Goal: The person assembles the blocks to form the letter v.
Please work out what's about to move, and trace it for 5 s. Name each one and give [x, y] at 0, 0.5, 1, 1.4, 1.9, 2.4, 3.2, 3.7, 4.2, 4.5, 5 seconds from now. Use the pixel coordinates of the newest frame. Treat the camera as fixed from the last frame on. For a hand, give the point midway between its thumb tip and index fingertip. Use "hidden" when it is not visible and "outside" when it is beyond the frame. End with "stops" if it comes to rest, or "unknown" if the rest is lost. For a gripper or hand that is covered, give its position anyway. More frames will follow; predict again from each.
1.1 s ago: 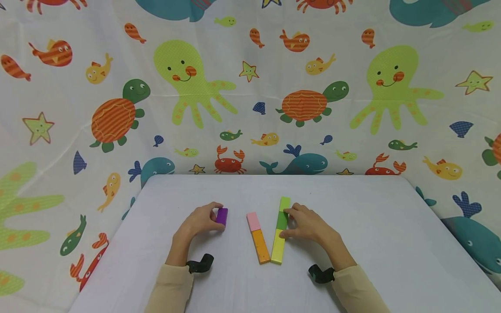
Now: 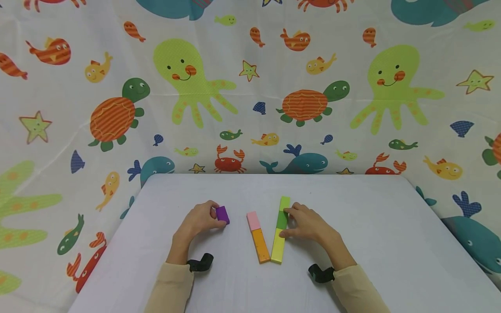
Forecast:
purple block: [222, 215] [228, 211] [233, 207] [236, 205] [241, 203] [245, 202] stops
left hand: [216, 217] [222, 214] [227, 210] [231, 208] [236, 206] [239, 204] stops

